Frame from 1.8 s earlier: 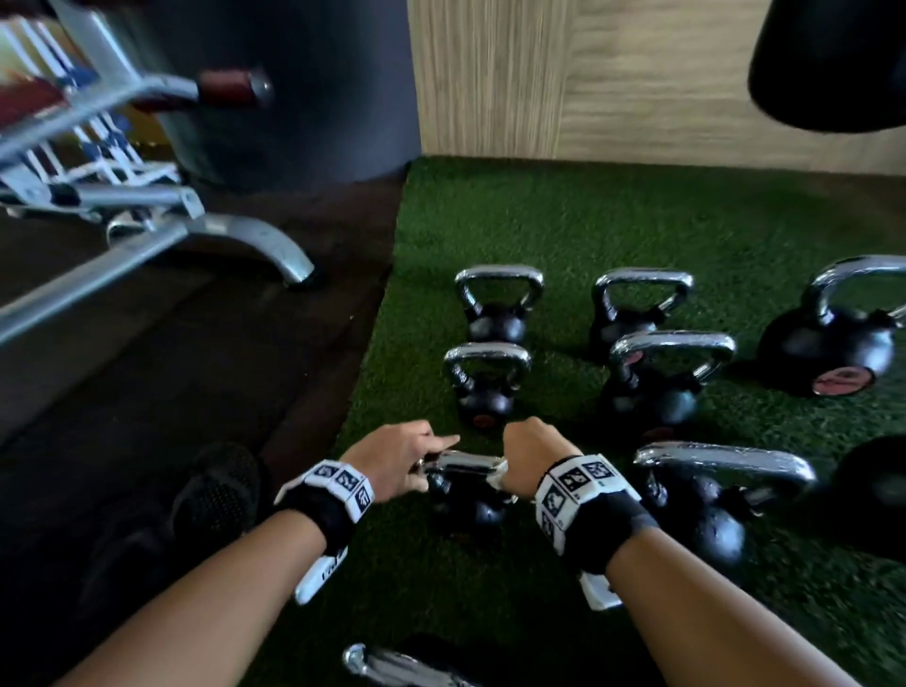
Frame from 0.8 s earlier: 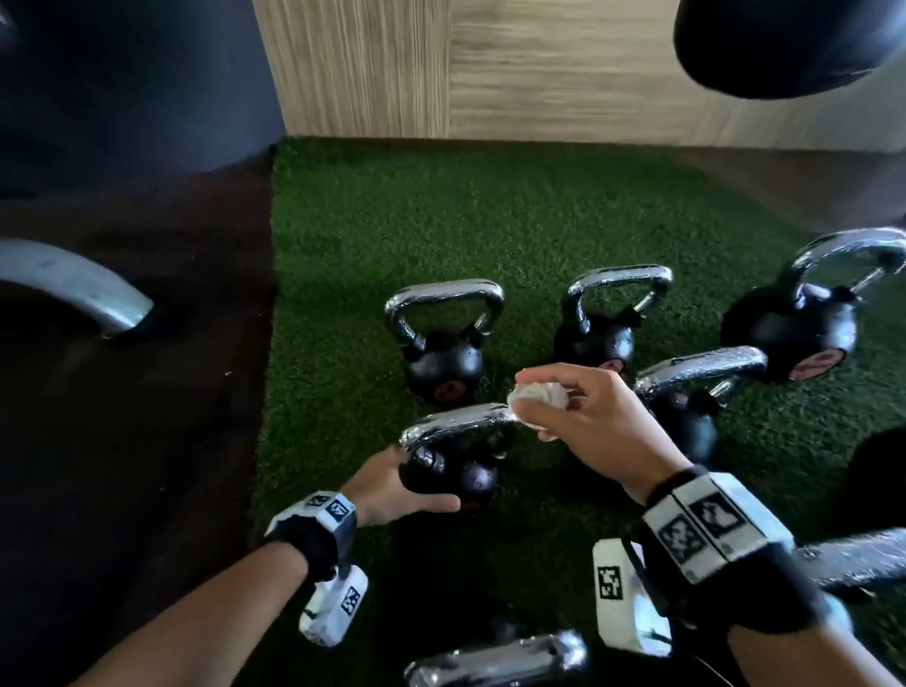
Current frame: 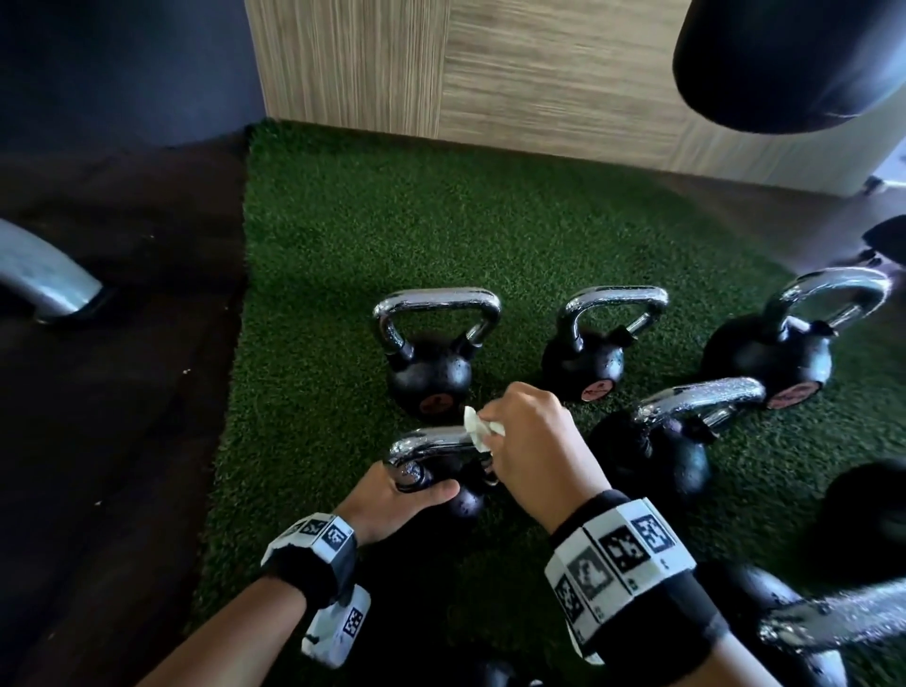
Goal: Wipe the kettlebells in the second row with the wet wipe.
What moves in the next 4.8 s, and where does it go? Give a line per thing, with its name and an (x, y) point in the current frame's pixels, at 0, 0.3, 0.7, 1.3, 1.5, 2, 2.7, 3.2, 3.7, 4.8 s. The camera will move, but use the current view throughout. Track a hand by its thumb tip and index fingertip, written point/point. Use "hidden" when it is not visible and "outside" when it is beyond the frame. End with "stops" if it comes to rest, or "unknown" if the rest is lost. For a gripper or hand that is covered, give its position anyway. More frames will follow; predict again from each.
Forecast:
white wet wipe: (480, 428) (498, 427) (524, 454) (534, 490) (501, 446) (456, 427) (434, 444) (384, 463) (390, 475) (445, 397)
small black kettlebell with chrome handle: (443, 473) (445, 472) (445, 473) (446, 479) (434, 485) (434, 485) (463, 472) (451, 473) (452, 472) (453, 465)
left hand: (457, 488)/(452, 464) (455, 490)/(449, 469) (453, 491)/(447, 466) (398, 539)/(411, 478) (376, 409)/(387, 386) (428, 414)/(457, 399) (423, 448)/(438, 422) (378, 479)/(381, 457) (395, 480)/(397, 503) (445, 406)/(444, 388)
right hand: (494, 438)/(476, 427) (514, 442)/(498, 432) (527, 458)/(526, 463) (532, 501)/(527, 493) (496, 466)/(487, 428) (456, 449)/(476, 361) (456, 495)/(472, 469) (458, 492)/(475, 472) (460, 498)/(473, 469) (439, 485)/(458, 486)

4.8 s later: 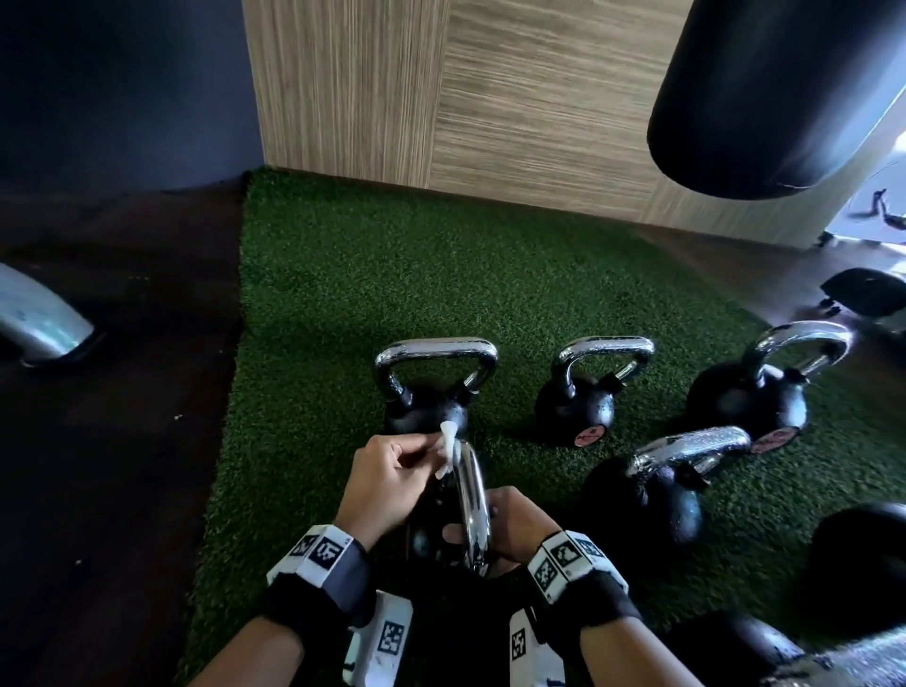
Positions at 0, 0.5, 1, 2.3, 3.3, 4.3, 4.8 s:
white wet wipe: (446, 446) (474, 536) (463, 573) (506, 477) (481, 444) (452, 521) (463, 529)
small black kettlebell with chrome handle: (453, 516) (462, 513) (454, 518) (459, 520) (451, 509) (442, 495) (446, 516)
left hand: (446, 455)/(445, 437) (469, 544)/(461, 530) (460, 581)/(464, 569) (486, 613)/(435, 456) (468, 572)/(457, 445) (451, 557)/(446, 503) (455, 582)/(462, 469)
right hand: (440, 538)/(459, 537) (451, 537)/(453, 532) (459, 529)/(460, 525) (500, 477)/(505, 466) (474, 460)/(469, 432) (451, 525)/(454, 514) (471, 548)/(441, 542)

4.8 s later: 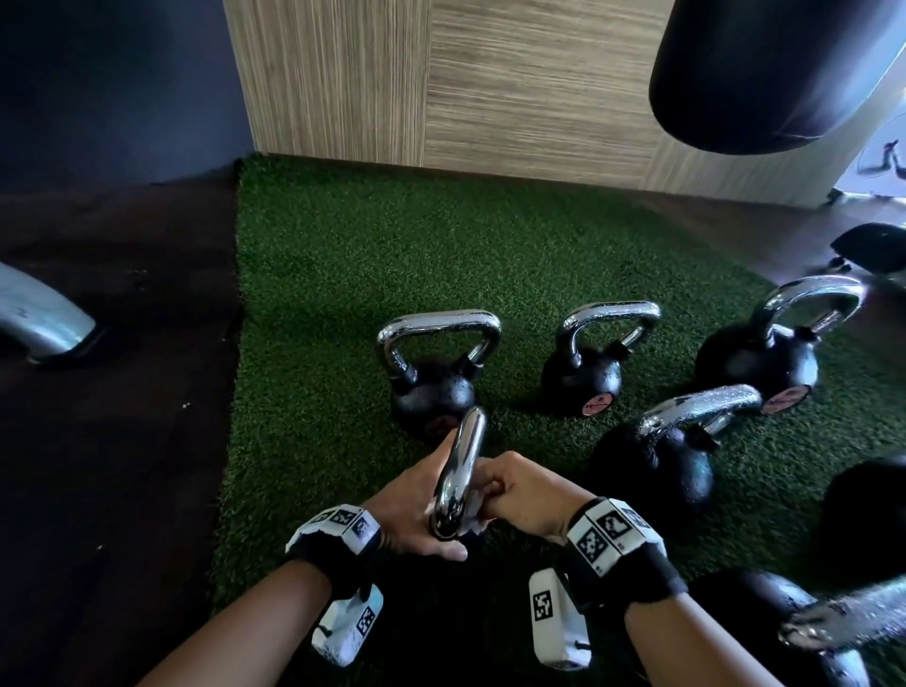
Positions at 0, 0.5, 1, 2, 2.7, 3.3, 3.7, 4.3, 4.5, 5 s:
white wet wipe: (474, 499) (480, 486) (452, 463) (455, 455) (513, 464) (545, 427) (484, 312) (446, 311) (464, 314) (499, 321)
small black kettlebell with chrome handle: (457, 487) (458, 491) (462, 492) (462, 493) (460, 500) (464, 496) (475, 480) stops
black kettlebell with chrome handle: (436, 373) (436, 373) (436, 373) (436, 373) (436, 373) (436, 373) (433, 362) stops
left hand: (469, 550)/(471, 441) (471, 555)/(476, 441) (470, 556)/(489, 471) (468, 554)/(458, 430) (451, 534)/(450, 482) (390, 505)/(422, 465) (429, 391)/(404, 366) (435, 391)/(417, 381) stops
right hand: (483, 516)/(453, 512) (463, 506)/(447, 490) (467, 492)/(456, 465) (479, 453)/(476, 462) (521, 463)/(499, 447) (547, 430)/(520, 416) (483, 315)/(464, 300) (446, 312)/(434, 300) (475, 316)/(459, 316) (504, 316)/(487, 307)

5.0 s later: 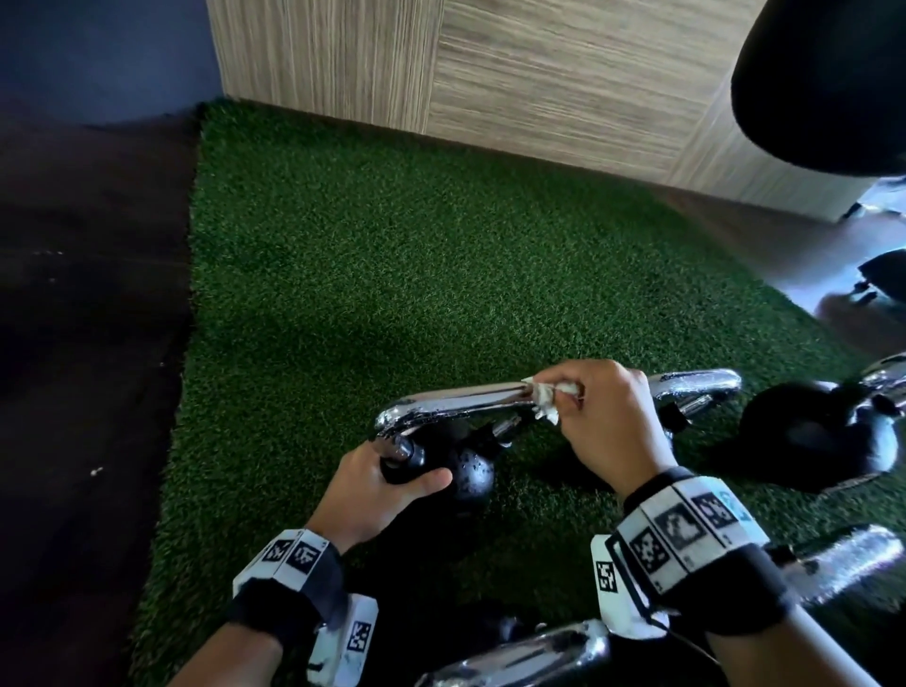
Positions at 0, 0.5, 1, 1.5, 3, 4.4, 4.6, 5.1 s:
white wet wipe: (546, 399) (522, 445) (470, 463) (455, 380) (381, 461) (446, 357) (454, 357) (489, 413)
black kettlebell with chrome handle: (453, 448) (455, 449) (465, 471) (465, 471) (462, 463) (465, 442) stops
left hand: (448, 477)/(421, 457) (444, 484)/(416, 448) (445, 457)/(477, 475) (452, 385)/(468, 372) (391, 465)/(385, 458) (454, 364)/(443, 355) (462, 372)/(448, 353) (477, 427)/(470, 402)
right hand: (553, 392)/(532, 379) (526, 452)/(522, 439) (480, 480)/(500, 423) (541, 454)/(551, 405) (484, 458)/(485, 427) (473, 465)/(471, 453) (468, 466)/(465, 453) (473, 455)/(471, 442)

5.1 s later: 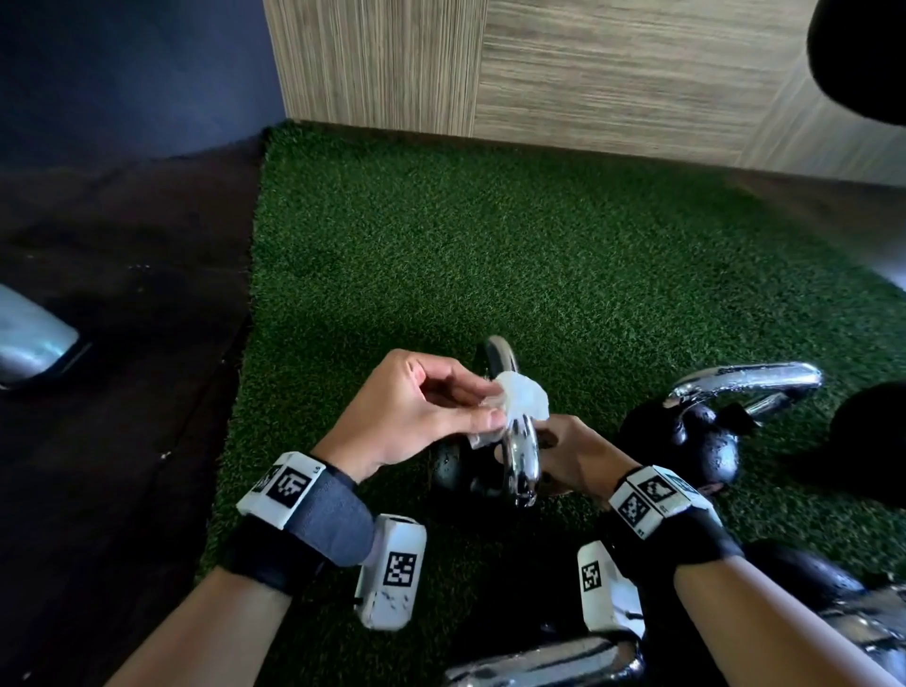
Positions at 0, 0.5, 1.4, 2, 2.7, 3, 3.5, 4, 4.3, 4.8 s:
white wet wipe: (512, 404) (521, 473) (450, 434) (499, 365) (519, 398) (523, 377) (516, 329) (503, 357) (496, 401) (497, 436)
black kettlebell with chrome handle: (488, 436) (502, 424) (486, 437) (486, 437) (494, 438) (492, 436) (489, 424) (483, 413) stops
left hand: (499, 418)/(494, 392) (507, 504)/(497, 472) (453, 450)/(448, 423) (463, 372)/(475, 367) (506, 515)/(486, 398) (508, 514)/(483, 395) (502, 500)/(492, 392) (500, 479)/(492, 395) (503, 476)/(507, 398) (504, 490)/(515, 430)
right hand: (506, 451)/(502, 437) (508, 458)/(502, 445) (540, 364)/(511, 334) (502, 382)/(498, 346) (505, 392)/(515, 394) (511, 372)/(512, 370) (519, 342)/(513, 322) (500, 371)/(503, 362) (489, 422)/(495, 402) (488, 457)/(473, 444)

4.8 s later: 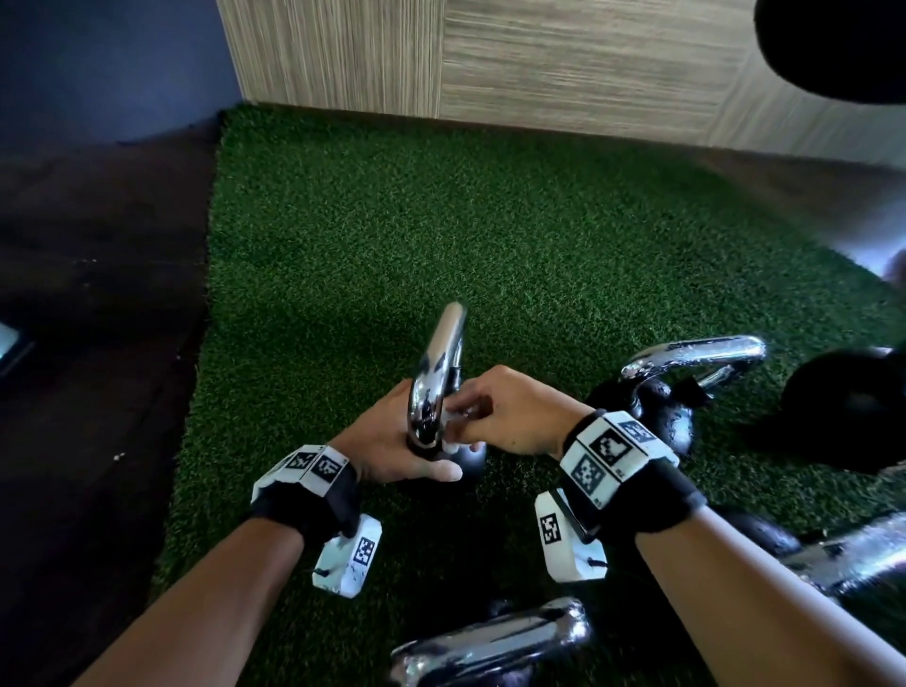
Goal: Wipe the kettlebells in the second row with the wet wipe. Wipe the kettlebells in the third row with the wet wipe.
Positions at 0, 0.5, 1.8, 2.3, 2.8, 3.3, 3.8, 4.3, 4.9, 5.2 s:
white wet wipe: (453, 419) (409, 437) (479, 350) (478, 354) (486, 349) (498, 362) (506, 389) (610, 344) (804, 314) (777, 327)
black kettlebell with chrome handle: (443, 397) (446, 416) (449, 417) (452, 416) (445, 421) (430, 425) (426, 435) (482, 432) stops
left hand: (464, 473)/(475, 413) (459, 496)/(467, 385) (456, 499)/(450, 380) (460, 499)/(451, 383) (482, 488)/(437, 361) (404, 457)/(397, 380) (378, 440)/(379, 388) (508, 351)/(497, 286) (637, 416)/(611, 380) (607, 427)/(570, 373)
right hand: (444, 441)/(429, 429) (456, 459)/(436, 453) (468, 364)/(474, 362) (478, 355)/(479, 365) (487, 357)/(488, 352) (504, 374)/(479, 366) (512, 399)/(489, 386) (588, 360)/(589, 321) (795, 329)/(781, 302) (774, 341)/(758, 311)

